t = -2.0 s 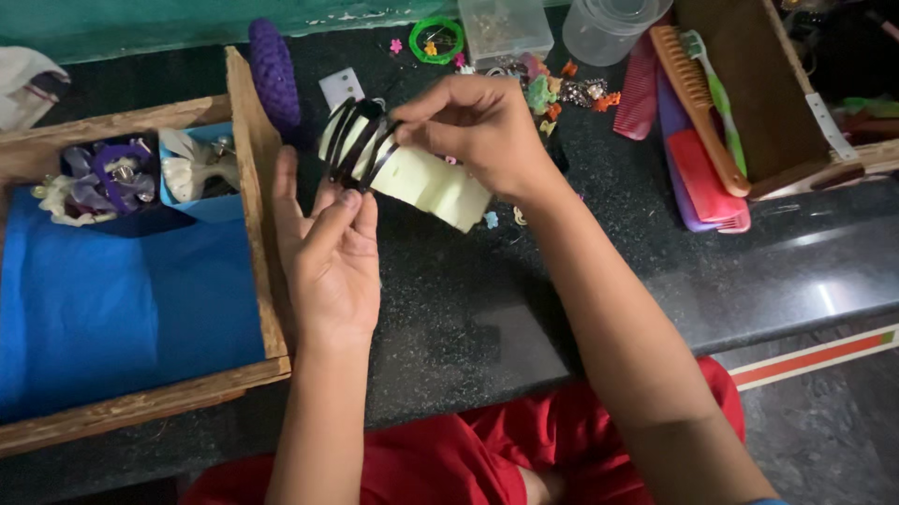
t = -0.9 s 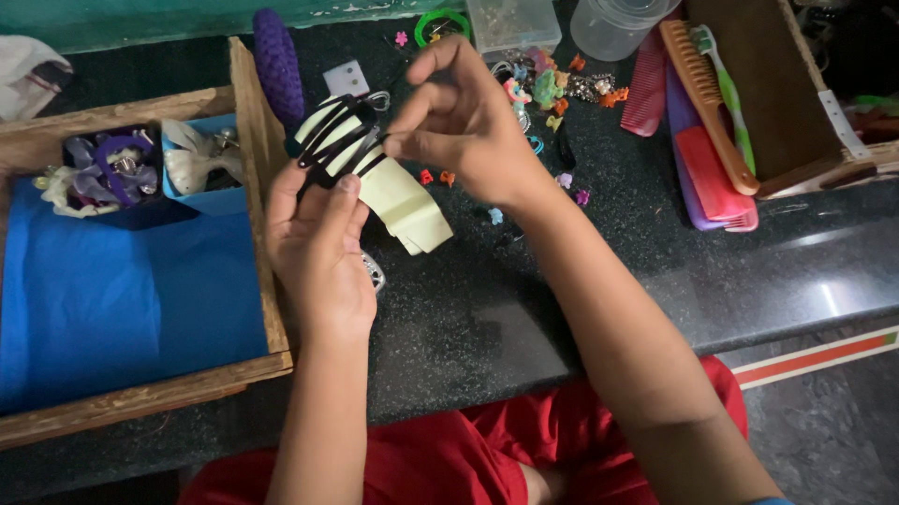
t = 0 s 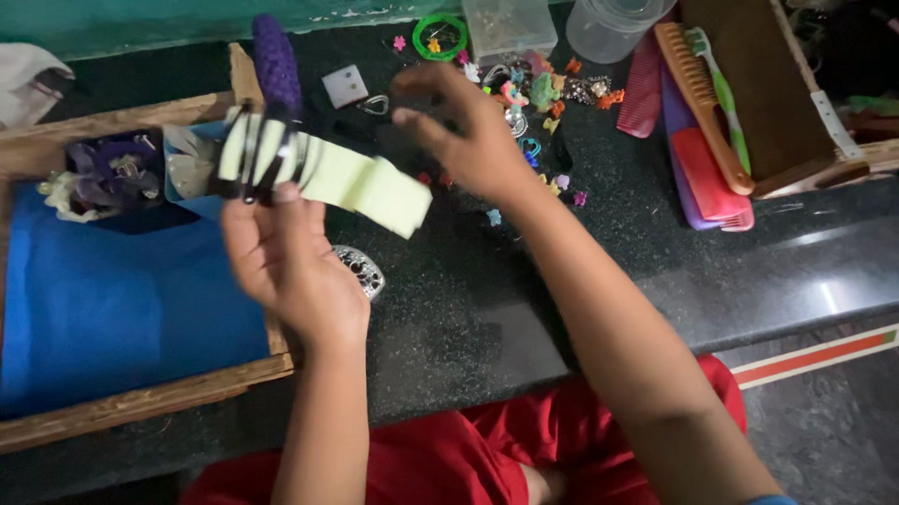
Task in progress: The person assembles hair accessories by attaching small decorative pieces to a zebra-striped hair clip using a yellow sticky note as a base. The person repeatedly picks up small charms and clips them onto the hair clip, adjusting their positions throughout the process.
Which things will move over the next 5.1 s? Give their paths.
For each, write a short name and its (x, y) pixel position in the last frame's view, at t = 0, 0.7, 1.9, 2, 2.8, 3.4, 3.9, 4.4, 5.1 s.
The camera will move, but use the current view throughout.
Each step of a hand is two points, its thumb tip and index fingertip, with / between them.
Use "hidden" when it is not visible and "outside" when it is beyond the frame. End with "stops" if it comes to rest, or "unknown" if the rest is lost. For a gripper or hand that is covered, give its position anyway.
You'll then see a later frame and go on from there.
pale yellow paper strip with black clips: (320, 168) (258, 158) (365, 174) (327, 165) (255, 182) (277, 167) (262, 184) (263, 180) (292, 186)
black snap hair clip: (298, 164) (280, 164) (348, 170) (329, 169) (261, 179) (252, 180) (259, 170) (264, 173) (292, 182)
black snap hair clip: (354, 136) hidden (418, 90) (413, 80) (360, 149) (306, 220) (378, 239) (342, 219) (331, 199)
left hand: (287, 195)/(274, 180) (263, 212)/(261, 192) (346, 191)/(326, 167) (324, 192)/(302, 163) (275, 212)/(235, 194) (260, 228)/(227, 198) (278, 207)/(245, 201) (271, 208)/(232, 193) (297, 220)/(250, 183)
right hand: (398, 121)/(400, 80) (377, 178)/(374, 144) (428, 97)/(418, 77) (434, 105)/(419, 85) (373, 204)/(346, 193) (367, 283)/(370, 281) (385, 261)/(421, 277) (344, 269)/(372, 266) (333, 253)/(360, 240)

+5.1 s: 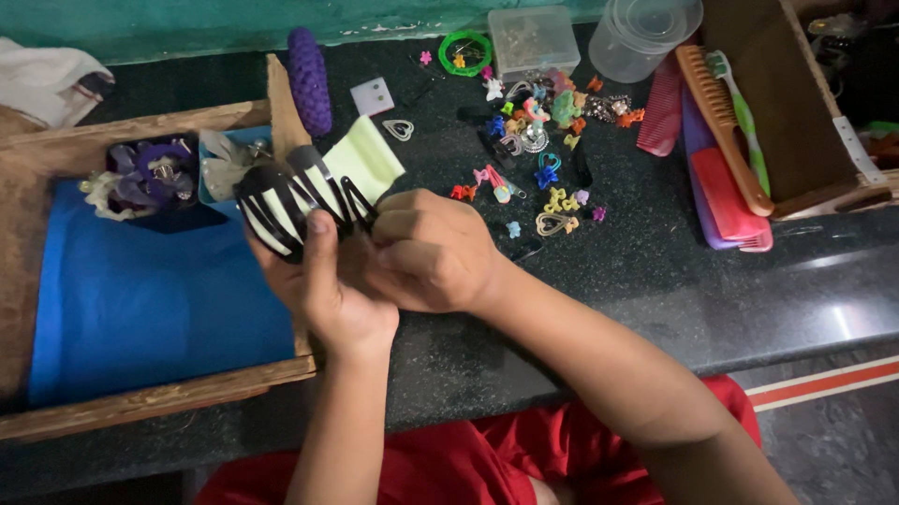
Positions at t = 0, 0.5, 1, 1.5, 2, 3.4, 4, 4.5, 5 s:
pale yellow paper strip with black clips: (317, 189) (331, 146) (331, 161) (332, 147) (400, 177) (353, 166) (358, 193) (397, 198) (400, 179)
black snap hair clip: (358, 205) (325, 178) (357, 181) (344, 186) (405, 173) (353, 169) (373, 175) hidden hidden
black snap hair clip: hidden hidden hidden hidden hidden (404, 187) (418, 201) (412, 182) (402, 200)
left hand: (321, 223)/(276, 185) (332, 212)/(300, 176) (352, 215)/(318, 198) (345, 220)/(303, 191) (415, 207)/(346, 155) (357, 208)/(298, 165) (386, 211)/(334, 176) (388, 213)/(348, 197) (375, 199)/(377, 187)
right hand: (354, 257)/(384, 246) (367, 205)/(399, 193) (388, 182)/(423, 144) (375, 189)/(377, 198) (517, 97)/(516, 99) (419, 203)/(411, 179) (433, 196)/(421, 190) (436, 184)/(425, 163) (426, 205)/(426, 179)

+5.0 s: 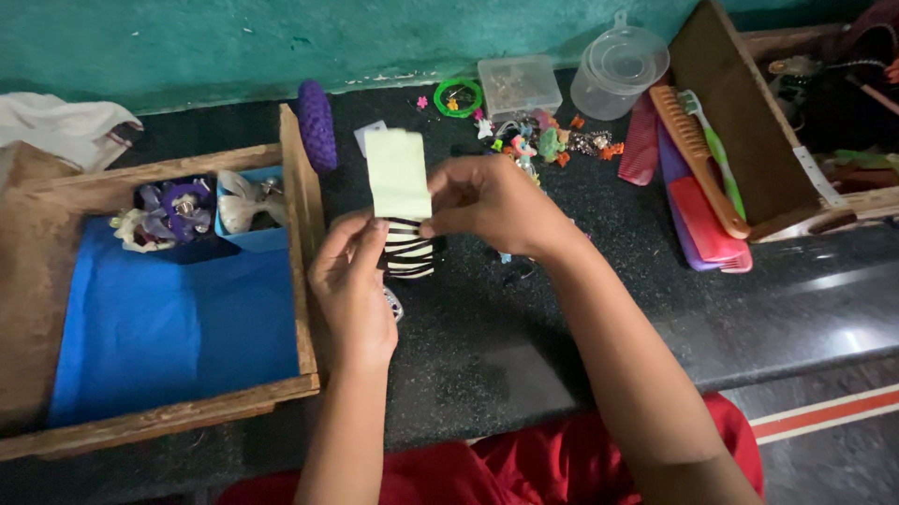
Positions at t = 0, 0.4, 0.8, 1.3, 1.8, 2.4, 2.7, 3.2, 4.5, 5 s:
pale yellow paper strip with black clips: (402, 208) (409, 220) (400, 235) (360, 208) (378, 219) (378, 199) (364, 199) (371, 203) (379, 220) (367, 211)
black snap hair clip: (405, 226) (412, 231) (397, 232) (380, 233) (380, 243) (397, 208) (396, 211) (402, 215) (388, 222) hidden
black snap hair clip: hidden hidden hidden hidden hidden hidden hidden hidden (498, 134) (468, 152)
left hand: (380, 226)/(382, 215) (379, 227)/(381, 215) (361, 229)/(380, 212) (332, 223)/(361, 204) (328, 218)/(367, 204) (374, 224)/(369, 213) (379, 229)/(367, 201) (383, 231)/(355, 195) (354, 217)/(368, 200) (377, 225)/(367, 213)
right hand: (426, 230)/(425, 207) (435, 217)/(428, 191) (424, 212)/(429, 181) (406, 220)/(406, 181) (414, 227)/(411, 176) (425, 199)/(443, 145) (423, 187)/(442, 139) (426, 194)/(435, 148) (491, 151)/(483, 132) (475, 165)/(460, 151)

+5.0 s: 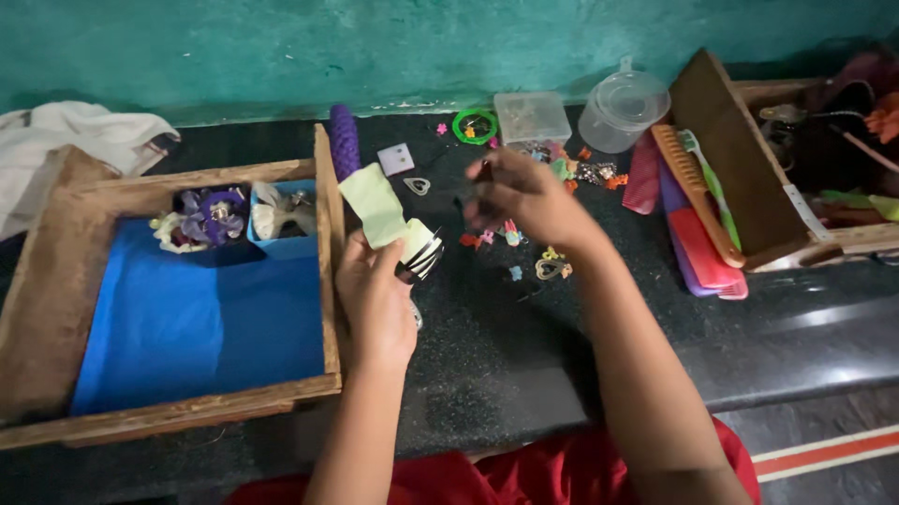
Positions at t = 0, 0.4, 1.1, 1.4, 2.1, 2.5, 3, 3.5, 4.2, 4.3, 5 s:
pale yellow paper strip with black clips: (391, 224) (375, 239) (395, 229) (387, 229) (387, 225) (386, 224) (422, 206) (463, 236) (410, 234) stops
black snap hair clip: (483, 175) (432, 231) (432, 217) hidden hidden hidden hidden hidden (460, 201) (462, 198) (424, 216)
left hand: (399, 238)/(390, 226) (381, 237)/(373, 219) (393, 234)/(393, 223) (385, 232)/(388, 221) (372, 232)/(379, 223) (365, 236)/(369, 215) (336, 263)/(338, 202) (449, 251)/(451, 247) (403, 241)/(390, 216) stops
right hand: (489, 187)/(475, 175) (443, 236)/(442, 223) (452, 191)/(457, 191) (404, 256)/(415, 183) (405, 255)/(413, 177) (447, 228)/(432, 203) (486, 182)/(491, 179) (486, 173)/(478, 187) (473, 214)/(462, 184) (472, 212)/(460, 187) (463, 214)/(429, 194)

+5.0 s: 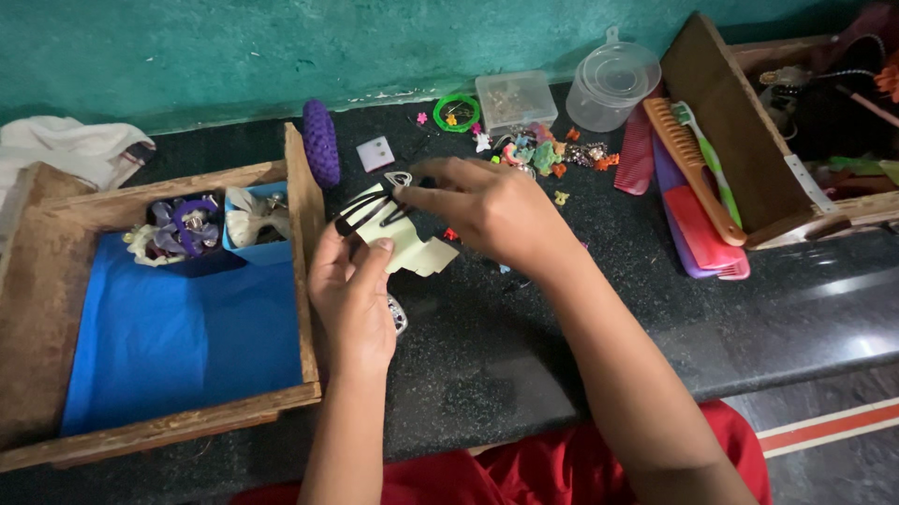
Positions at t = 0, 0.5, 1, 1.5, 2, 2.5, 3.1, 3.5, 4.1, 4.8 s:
pale yellow paper strip with black clips: (393, 233) (398, 235) (396, 230) (394, 229) (390, 234) (407, 245) (394, 244) (392, 244) (388, 256) (373, 249)
black snap hair clip: (399, 212) (394, 228) (396, 225) (388, 223) (390, 220) (406, 255) (401, 258) (404, 259) (390, 254) (388, 259)
left hand: (386, 243)/(367, 205) (389, 246)/(370, 208) (400, 243)/(377, 208) (398, 244)/(375, 209) (372, 241)/(369, 217) (397, 255)/(402, 229) (392, 243)/(392, 233) (392, 241)/(390, 231) (365, 228)/(375, 225) (360, 246)/(302, 207)
right hand: (441, 208)/(401, 189) (428, 223)/(399, 199) (419, 207)/(418, 192) (408, 201)/(411, 198) (411, 202)/(408, 199) (410, 200)/(407, 208) (428, 239)/(405, 176) (428, 228)/(405, 159) (424, 203)/(413, 159) (497, 159)/(502, 153)

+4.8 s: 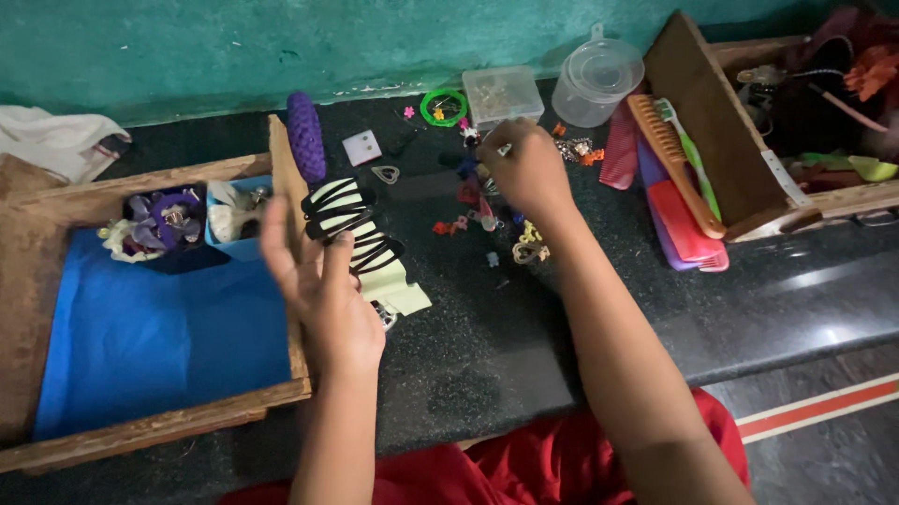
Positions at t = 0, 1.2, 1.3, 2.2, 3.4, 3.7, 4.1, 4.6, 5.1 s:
pale yellow paper strip with black clips: (361, 247) (358, 243) (364, 241) (361, 229) (438, 250) (423, 276) (395, 255) (375, 208) (374, 207)
black snap hair clip: hidden (470, 133) (466, 142) (420, 216) (448, 213) (445, 208) (442, 201) (438, 194) (398, 223)
left hand: (348, 243)/(287, 204) (347, 241)/(321, 199) (354, 238)/(324, 196) (347, 244)/(239, 218) (423, 254)/(391, 204) (437, 261)/(430, 255) (384, 239)/(370, 213) (394, 244)/(370, 194) (399, 246)/(360, 188)
right hand: (483, 156)/(488, 150) (477, 146)/(469, 126) (477, 150)/(466, 116) (377, 246)/(375, 239) (434, 223)/(426, 210) (431, 225)/(435, 218) (440, 175)/(434, 174) (449, 145)/(428, 170) (393, 200)/(403, 190)

